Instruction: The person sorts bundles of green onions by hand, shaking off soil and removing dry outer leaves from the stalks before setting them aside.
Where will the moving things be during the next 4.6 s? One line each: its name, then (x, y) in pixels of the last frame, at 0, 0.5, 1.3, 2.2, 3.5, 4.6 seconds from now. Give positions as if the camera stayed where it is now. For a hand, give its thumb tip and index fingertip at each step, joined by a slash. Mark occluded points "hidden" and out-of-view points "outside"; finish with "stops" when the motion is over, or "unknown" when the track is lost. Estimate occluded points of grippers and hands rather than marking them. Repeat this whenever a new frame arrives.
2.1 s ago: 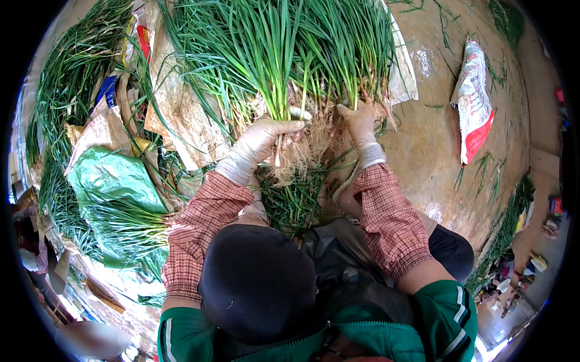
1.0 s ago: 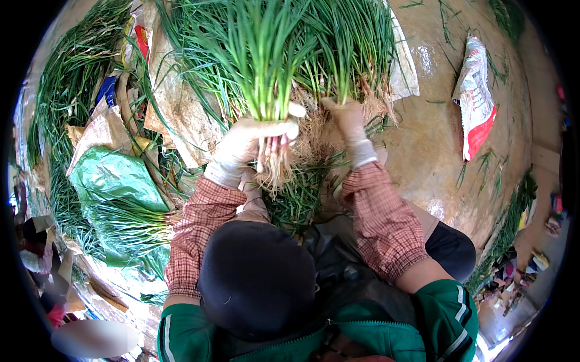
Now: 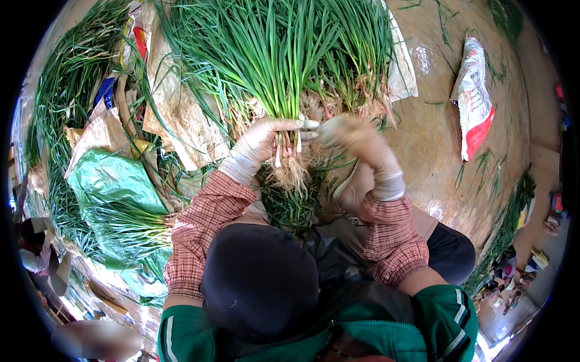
large bunch of green onions: (281, 91) (285, 92) (196, 72) (259, 96) (224, 99) (193, 110)
left hand: (301, 124)/(310, 124) (300, 122)/(309, 115) (200, 91)/(232, 62) (282, 121)/(295, 110) (242, 129)/(253, 96) (199, 139)/(206, 115)
right hand: (329, 129)/(330, 132) (365, 105)/(363, 103) (411, 97)/(405, 90) (340, 80)/(343, 78) (314, 80)/(313, 85) (273, 63)/(279, 68)

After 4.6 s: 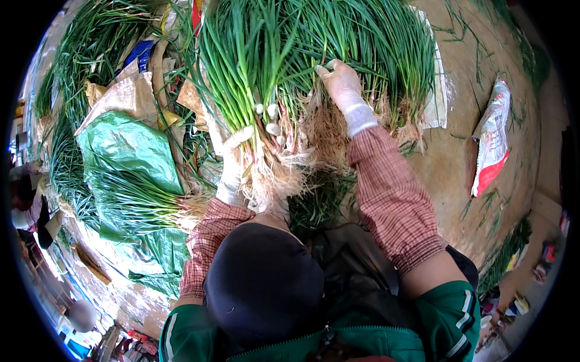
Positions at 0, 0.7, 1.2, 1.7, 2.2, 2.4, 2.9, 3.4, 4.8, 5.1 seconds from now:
large bunch of green onions: (246, 95) (246, 103) (245, 102) (259, 102) (256, 105) (259, 100) (262, 100) (265, 99) (292, 76) (307, 84)
left hand: (248, 127)/(258, 104) (256, 131)/(279, 113) (258, 129)/(275, 111) (269, 128)/(285, 110) (267, 136)/(289, 122) (279, 127)/(298, 116) (271, 129)/(292, 112) (279, 126)/(298, 114) (306, 118)/(330, 93) (323, 119)/(340, 105)
right hand: (325, 66)/(328, 72) (324, 95)/(326, 100) (330, 72)/(336, 77) (344, 78)/(343, 81) (341, 100)/(343, 102) (329, 117)/(328, 113) (332, 91)/(336, 89) (325, 124)/(327, 123) (402, 71)/(404, 72) (360, 107)/(350, 118)

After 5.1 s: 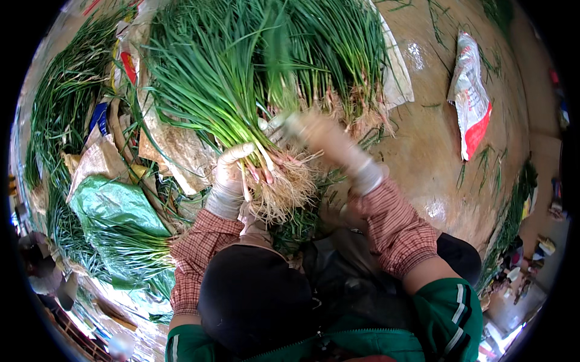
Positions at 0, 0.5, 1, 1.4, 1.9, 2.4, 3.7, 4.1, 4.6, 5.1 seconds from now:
large bunch of green onions: (231, 113) (224, 121) (238, 123) (237, 126) (249, 123) (241, 120) (222, 112) (220, 113) (214, 115) (215, 110)
few green onion stalks: hidden hidden hidden hidden hidden hidden (382, 60) (378, 43) (398, 31) (376, 46)
left hand: (253, 144)/(273, 121) (233, 154)/(253, 137) (241, 161)/(265, 131) (249, 159)/(271, 130) (259, 157)/(282, 144) (248, 159)/(273, 123) (223, 150)/(250, 115) (217, 153)/(243, 116) (213, 157)/(242, 119) (212, 156)/(237, 115)
right hand: (300, 114)/(298, 127) (385, 91)/(382, 94) (361, 109)/(361, 104) (357, 110)/(342, 111) (320, 112)/(303, 121) (317, 126)/(321, 134) (385, 63)/(383, 63) (374, 56)/(378, 55) (384, 44)/(383, 45) (372, 59)/(369, 56)

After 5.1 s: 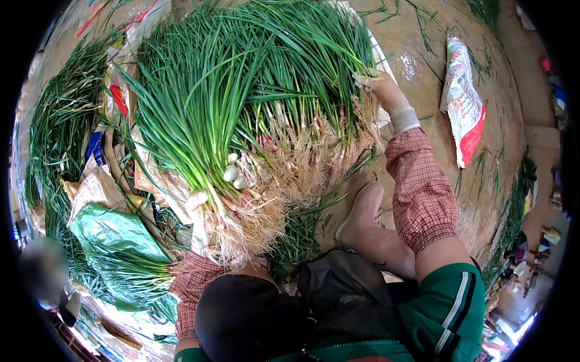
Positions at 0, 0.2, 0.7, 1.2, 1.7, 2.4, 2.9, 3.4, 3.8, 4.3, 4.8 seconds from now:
large bunch of green onions: (201, 149) (204, 156) (212, 162) (193, 157) (198, 159) (185, 161) (187, 159) (191, 161) (210, 164) (212, 170) (207, 171)
few green onion stalks: (361, 65) (334, 73) hidden hidden hidden hidden hidden hidden hidden hidden hidden
left hand: (202, 196)/(224, 151) (204, 196)/(233, 154) (206, 194)/(235, 172) (193, 185)/(225, 151) (193, 195)/(225, 162) (182, 207)/(213, 173) (183, 215)/(213, 183) (192, 212)/(221, 182) (207, 199)/(239, 174) (203, 198)/(231, 180) (200, 200)/(228, 179)
right hand: (357, 79)/(354, 76) (337, 93)/(328, 88) (256, 167)/(254, 178) (314, 145)/(309, 136) (361, 123)/(354, 123) (261, 209)/(257, 206) (383, 99)/(383, 100) (383, 94)/(376, 88) (278, 119)/(268, 120) (269, 158)/(279, 163) (376, 108)/(375, 103)

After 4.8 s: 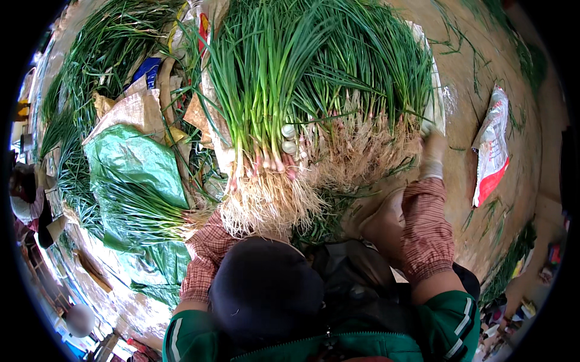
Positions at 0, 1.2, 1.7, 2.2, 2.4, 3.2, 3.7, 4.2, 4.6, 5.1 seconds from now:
large bunch of green onions: (258, 127) (239, 108) (227, 119) (265, 96) (285, 71) (67, 42) (23, 172) (77, 296) (130, 293) (138, 249)
left hand: (244, 151)/(275, 140) (247, 146)/(279, 134) (248, 148)/(278, 137) (247, 103)/(292, 90) (267, 67)/(298, 53) unknown
right hand: (408, 118)/(407, 113) (315, 125)/(317, 108) (328, 171)/(325, 168) (364, 152)/(400, 86) (304, 151)/(374, 72) (207, 101)/(203, 85) (297, 207)/(299, 201) (311, 197)/(314, 189) (316, 199)/(320, 194) (347, 177)/(348, 174)

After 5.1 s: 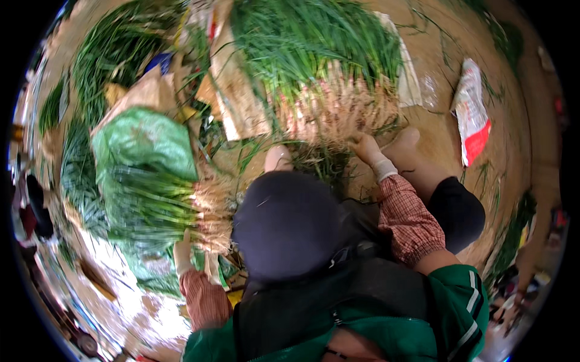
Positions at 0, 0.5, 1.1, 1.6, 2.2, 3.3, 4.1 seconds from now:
handful of green onions: hidden (375, 65) (337, 47) (283, 67) (283, 67) hidden hidden
small bunch of green onions: hidden hidden hidden hidden hidden (234, 96) (274, 99)
left hand: (189, 231)/(182, 236) (288, 118)/(288, 109) (339, 49)/(327, 53) (269, 97)/(266, 95) (278, 102)/(288, 102) (250, 95)/(267, 91) (307, 103)/(313, 106)
right hand: (350, 141)/(351, 139) (374, 79)/(395, 78) (330, 61)/(339, 45) (331, 65)/(334, 56) (368, 60)/(361, 57) (306, 71)/(312, 69) (336, 99)/(339, 98)

